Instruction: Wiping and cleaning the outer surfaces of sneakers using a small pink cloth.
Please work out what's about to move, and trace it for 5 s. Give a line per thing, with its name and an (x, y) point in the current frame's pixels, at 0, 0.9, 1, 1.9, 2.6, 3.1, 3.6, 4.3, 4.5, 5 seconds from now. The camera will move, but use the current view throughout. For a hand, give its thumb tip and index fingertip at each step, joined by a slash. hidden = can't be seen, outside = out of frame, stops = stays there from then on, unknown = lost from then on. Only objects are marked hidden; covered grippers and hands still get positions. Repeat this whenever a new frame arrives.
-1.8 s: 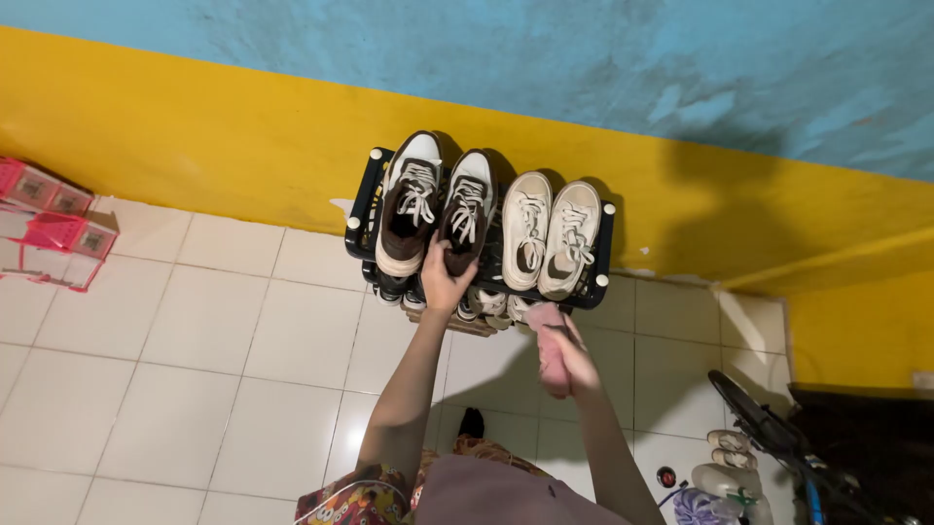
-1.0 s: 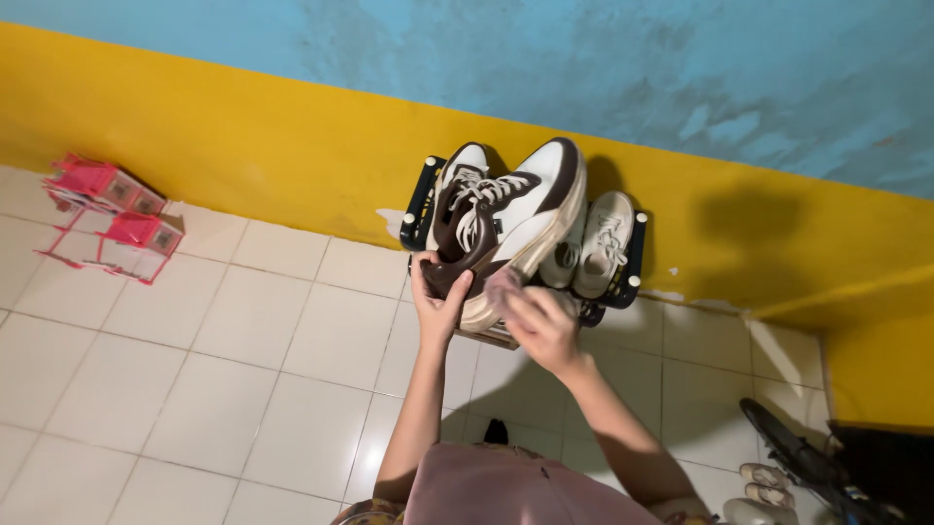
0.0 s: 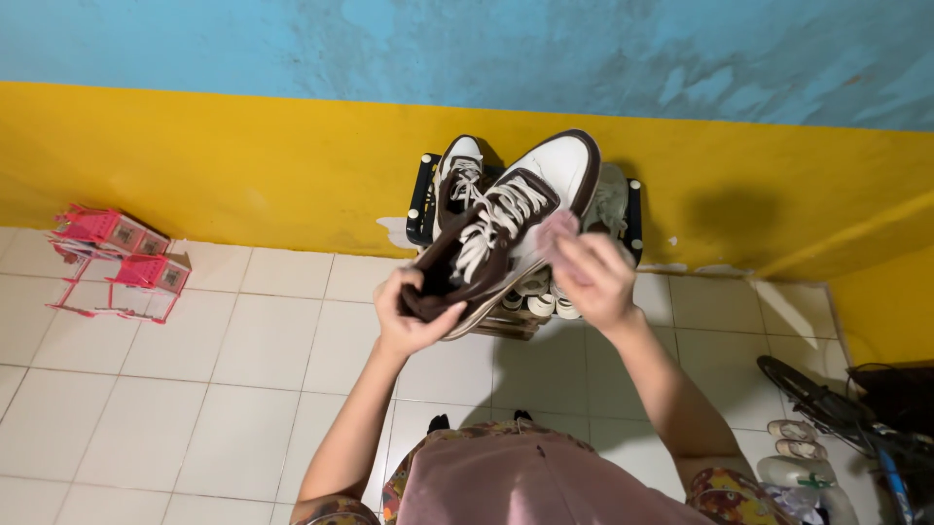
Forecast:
brown and white sneaker: (508, 229) (513, 246) (514, 249) (512, 245) (510, 249) (510, 252) (520, 246) (511, 239) (509, 241) (519, 243)
small pink cloth: (558, 238) (604, 162) (584, 178) (551, 216) (537, 202) (541, 201) (585, 173) (576, 176) (584, 182) (513, 255)
left hand: (461, 303)/(418, 293) (468, 350)/(446, 329) (470, 351)/(452, 330) (473, 347)/(470, 321) (489, 319)/(480, 319) (484, 310)/(470, 324) (482, 314)/(469, 327) (472, 281)/(439, 294) (461, 278)/(432, 281) (471, 272)/(447, 279)
right hand: (560, 257)/(556, 240) (607, 181)/(604, 156) (586, 196)/(578, 171) (565, 226)/(538, 225) (538, 207)/(518, 202) (573, 197)/(524, 214) (595, 177)/(564, 179) (574, 183)/(573, 161) (583, 182)/(585, 160) (519, 270)/(516, 248)

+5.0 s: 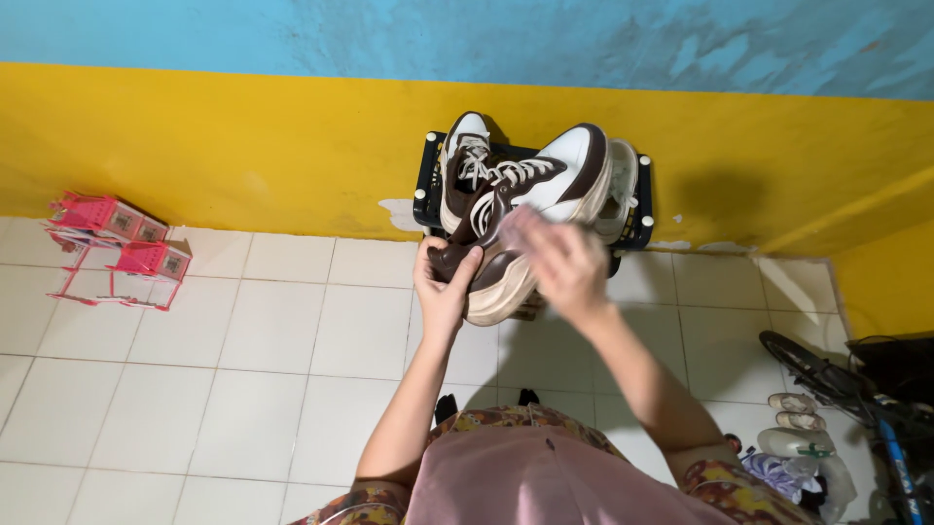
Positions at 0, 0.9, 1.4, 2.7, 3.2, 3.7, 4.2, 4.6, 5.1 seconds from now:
brown and white sneaker: (525, 216) (522, 225) (539, 231) (516, 216) (511, 226) (506, 232) (502, 225) (512, 227) (523, 223)
small pink cloth: (520, 229) (541, 249) (560, 266) (505, 257) (510, 269) (547, 233) (494, 286) (547, 237) (594, 201)
left hand: (477, 248)/(453, 255) (469, 265)/(453, 276) (479, 265)/(469, 276) (455, 254)/(456, 269) (437, 259)/(445, 277) (426, 268)/(441, 283) (431, 267)/(442, 281) (425, 261)/(441, 268) (437, 256)/(452, 258)
right hand: (525, 245)/(522, 222) (535, 247)/(536, 222) (563, 264)/(564, 237) (511, 275)/(504, 259) (513, 283)/(510, 266) (545, 241)/(541, 225) (498, 308)/(493, 288) (540, 250)/(540, 231) (596, 211)/(592, 195)

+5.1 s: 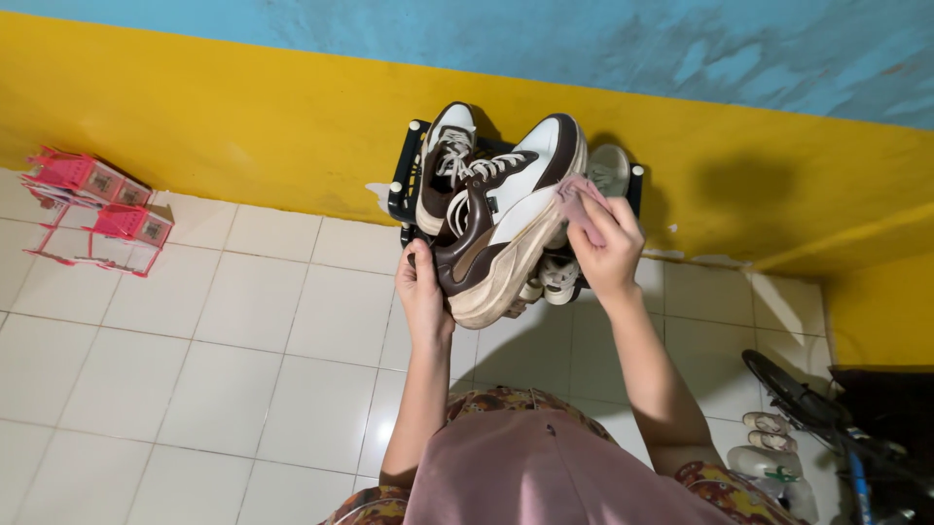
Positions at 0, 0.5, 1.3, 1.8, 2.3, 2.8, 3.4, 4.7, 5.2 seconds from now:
brown and white sneaker: (506, 219) (543, 225) (536, 226) (532, 235) (521, 269) (525, 282) (486, 238) (551, 213) (502, 197)
small pink cloth: (579, 203) (621, 203) (537, 262) (565, 246) (569, 203) (586, 198) (517, 259) (631, 214) (583, 167)
left hand: (415, 244)/(432, 247) (443, 246)/(460, 247) (451, 251)/(469, 254) (447, 268)/(452, 285) (451, 297)/(446, 323) (466, 314)/(450, 339) (442, 270)/(445, 299) (479, 239)/(444, 199) (476, 209)/(445, 182)
right hand: (581, 213)/(578, 196) (614, 206)/(625, 182) (549, 276)/(545, 261) (559, 255)/(562, 238) (570, 219)/(567, 198) (587, 210)/(578, 184) (519, 257)/(518, 227) (612, 238)/(603, 252) (577, 170)/(583, 156)

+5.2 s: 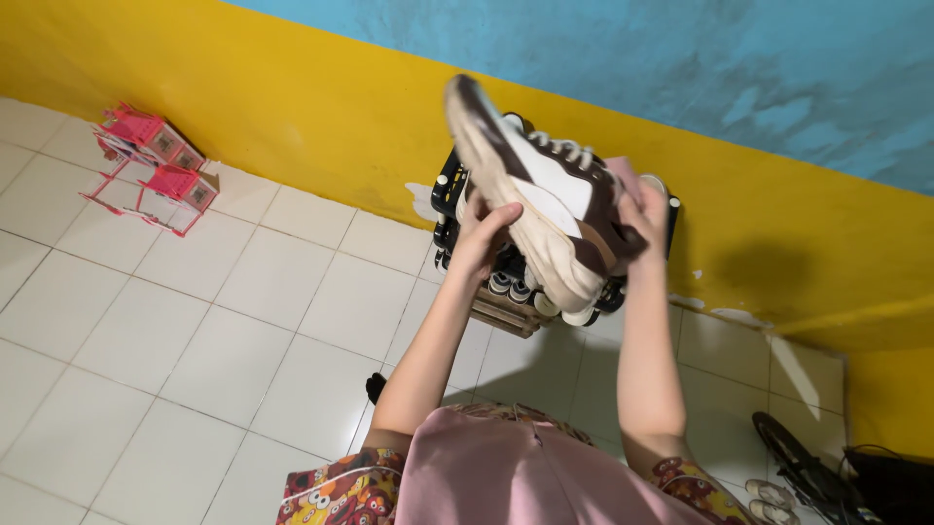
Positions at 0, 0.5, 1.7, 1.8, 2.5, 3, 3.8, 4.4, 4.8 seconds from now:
brown and white sneaker: (543, 197) (478, 155) (460, 214) (461, 217) (455, 230) (456, 229) (443, 227) (436, 230) (437, 234)
small pink cloth: (623, 181) (521, 194) (553, 232) (536, 237) (511, 241) (513, 245) (558, 231) (554, 233) (531, 236)
left hand: (520, 200)/(491, 177) (509, 211)/(425, 153) (506, 259)/(410, 231) (506, 256)/(415, 228) (477, 275)/(460, 248) (491, 268)/(456, 246) (470, 263)/(437, 238) (461, 255)/(416, 237) (460, 253)/(411, 240)
right hand: (618, 182)/(624, 171) (524, 207)/(514, 182) (551, 235)/(551, 216) (531, 242)/(530, 217) (514, 256)/(509, 228) (515, 258)/(513, 236) (555, 233)/(561, 213) (552, 238)/(557, 221) (523, 252)/(522, 231)

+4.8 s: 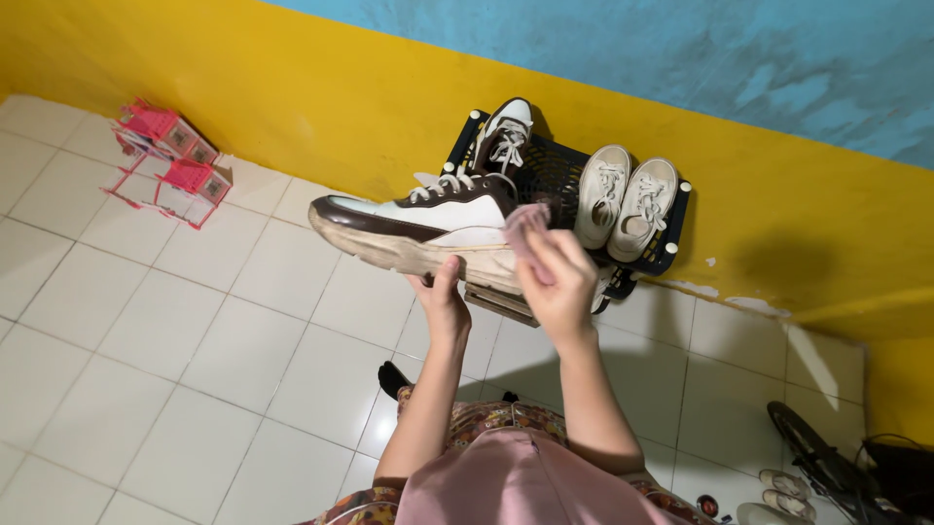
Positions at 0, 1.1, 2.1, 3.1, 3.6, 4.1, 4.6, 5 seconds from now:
brown and white sneaker: (435, 230) (434, 227) (453, 219) (441, 221) (437, 226) (439, 235) (463, 244) (462, 242)
small pink cloth: (528, 233) (532, 247) (512, 243) (545, 226) (558, 221) (562, 229) (578, 229) (518, 253)
left hand: (457, 251)/(409, 237) (468, 254)/(406, 246) (497, 266)/(448, 228) (472, 259)/(410, 221) (449, 245)/(419, 225) (424, 241)/(415, 219) (429, 242)/(444, 225) (417, 229)/(451, 223)
right hand: (520, 250)/(519, 229) (526, 252)/(521, 233) (512, 255)/(511, 234) (530, 232)/(538, 214) (551, 227)/(554, 207) (560, 229)/(559, 218) (578, 228)/(575, 222) (518, 274)/(518, 258)

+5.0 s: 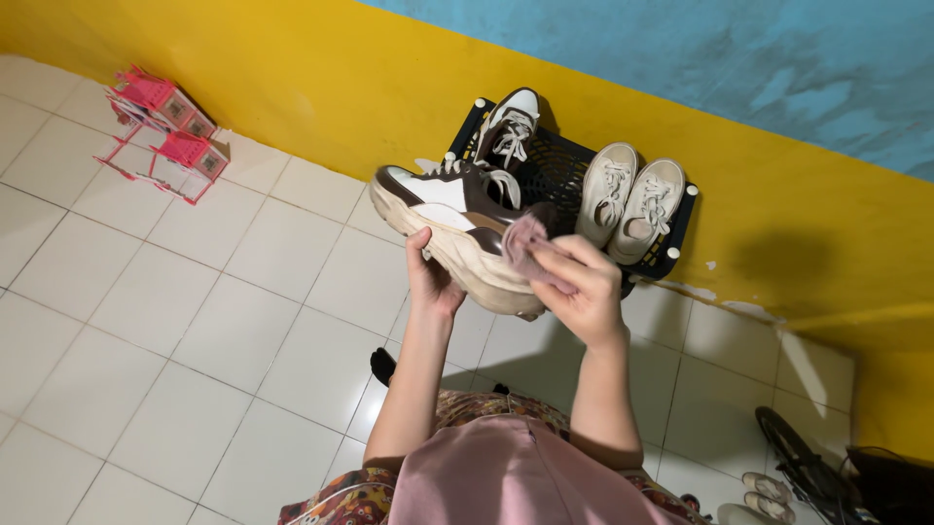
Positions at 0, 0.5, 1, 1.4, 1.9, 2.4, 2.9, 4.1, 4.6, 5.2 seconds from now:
brown and white sneaker: (470, 233) (505, 242) (501, 236) (500, 236) (499, 245) (528, 231) (528, 207) (508, 228) (503, 217) (480, 208)
small pink cloth: (528, 248) (568, 220) (552, 261) (590, 226) (568, 237) (547, 238) (501, 243) (572, 215) (501, 255) (464, 284)
left hand: (424, 218)/(459, 214) (468, 231)/(508, 233) (464, 220)/(504, 226) (466, 220)/(505, 228) (459, 223)/(499, 223) (499, 228)/(506, 193) (459, 225)/(465, 226) (458, 275)/(435, 239) (433, 241)/(419, 237) (411, 233)/(406, 236)
right hand: (527, 270)/(528, 253) (564, 229)/(568, 208) (553, 283)/(553, 265) (585, 227)/(586, 214) (573, 219)/(581, 193) (545, 225)/(540, 205) (512, 262)/(505, 242) (559, 216)/(572, 198) (498, 272)/(506, 254) (461, 306)/(463, 288)

